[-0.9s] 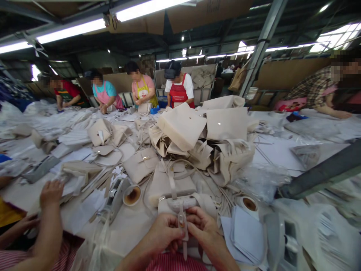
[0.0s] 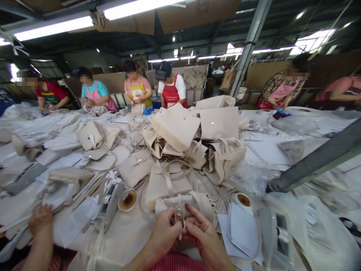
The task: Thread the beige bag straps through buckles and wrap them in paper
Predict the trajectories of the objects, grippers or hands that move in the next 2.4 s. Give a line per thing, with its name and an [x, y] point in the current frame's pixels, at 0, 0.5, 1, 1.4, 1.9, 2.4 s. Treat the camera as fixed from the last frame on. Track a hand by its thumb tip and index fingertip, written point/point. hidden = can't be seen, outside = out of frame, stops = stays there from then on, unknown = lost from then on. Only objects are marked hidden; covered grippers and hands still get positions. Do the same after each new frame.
left hand: [184, 223]/[183, 222] [187, 225]/[187, 220] [181, 212]/[174, 207] [182, 210]/[181, 220] [180, 207]/[180, 212] [183, 202]/[186, 208]
right hand: [186, 222]/[184, 206] [183, 222]/[185, 219] [186, 206]/[192, 205] [185, 210]/[192, 209] [185, 215]/[194, 217] [188, 223]/[186, 228]

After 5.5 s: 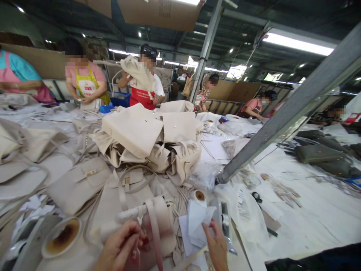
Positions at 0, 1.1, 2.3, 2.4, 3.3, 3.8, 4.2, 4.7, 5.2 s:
beige handbag with buckle strap: [144, 230] [133, 243] [143, 253] [144, 251] [143, 252] [143, 251] [145, 246] stops
white tissue paper sheet: [199, 221] [148, 266] outside outside outside outside outside outside [140, 270]
left hand: [141, 235]/[143, 242] [129, 252]/[133, 241] outside outside outside [142, 253]/[139, 257] [144, 237]/[137, 248] [141, 231]/[135, 247] [135, 255]/[145, 252]
right hand: [205, 224]/[206, 227] [154, 253]/[153, 244] [142, 263]/[136, 256] [143, 262]/[137, 254] [145, 268]/[138, 254] [147, 255]/[144, 251] [150, 259]/[153, 259] [161, 255]/[147, 265] [146, 242]/[146, 246]

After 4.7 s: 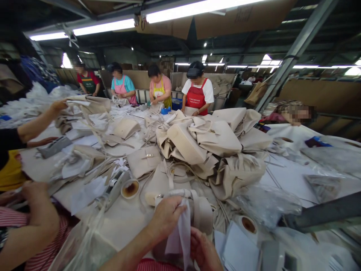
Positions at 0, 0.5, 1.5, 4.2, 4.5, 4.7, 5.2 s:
beige handbag with buckle strap: [185, 220] [186, 218] [183, 221] [182, 211] [179, 211] [177, 214] [176, 218]
white tissue paper sheet: [180, 232] [186, 226] [184, 232] [176, 210] [181, 210] stops
left hand: [185, 206]/[179, 215] [180, 218]/[187, 222] [190, 216]/[188, 216] [188, 199]/[183, 199] [184, 198]/[184, 209] [184, 201]/[186, 210] [182, 208]/[187, 216]
right hand: [200, 235]/[185, 236] [188, 218]/[185, 223] [199, 228]/[193, 227] unknown

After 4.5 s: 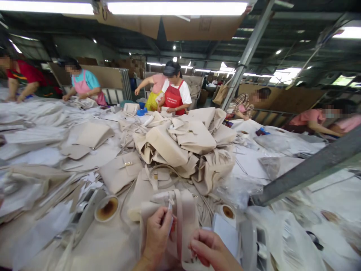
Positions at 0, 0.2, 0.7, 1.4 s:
beige handbag with buckle strap: [169, 226] [168, 231] [167, 235] [165, 232]
white tissue paper sheet: [171, 224] [172, 225] [172, 222] [166, 236]
left hand: [174, 209]/[174, 220] [173, 212]/[176, 222] [173, 221]/[178, 228] [169, 213]/[167, 220]
right hand: [190, 243]/[193, 257] [172, 213]/[172, 221] [173, 211]/[177, 219] [168, 213]/[169, 208]

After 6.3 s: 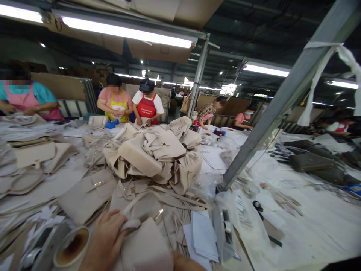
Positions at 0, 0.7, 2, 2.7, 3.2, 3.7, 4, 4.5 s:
beige handbag with buckle strap: [144, 247] [145, 247] [132, 250] [128, 245] [127, 254] [128, 254] [130, 254] [130, 256]
left hand: [129, 226]/[129, 224] [132, 232]/[131, 234] [117, 222]/[122, 220] [124, 220]/[126, 208] [121, 248]/[133, 245] [126, 252]/[123, 244] [128, 259]/[131, 258] [136, 252]/[135, 254]
right hand: [168, 241]/[169, 236] [175, 219]/[177, 217] unknown

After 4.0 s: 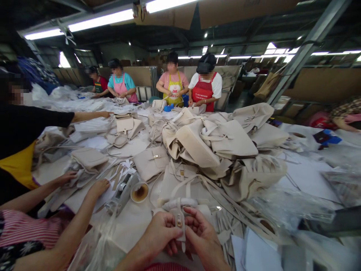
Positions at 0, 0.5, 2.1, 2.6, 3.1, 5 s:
left hand: [181, 233]/[182, 233] [188, 232]/[186, 233] [178, 222]/[180, 231] [184, 226]/[185, 232] [190, 204]/[186, 211] unknown
right hand: [180, 225]/[183, 211] [187, 228]/[187, 225] [179, 233]/[180, 238] unknown

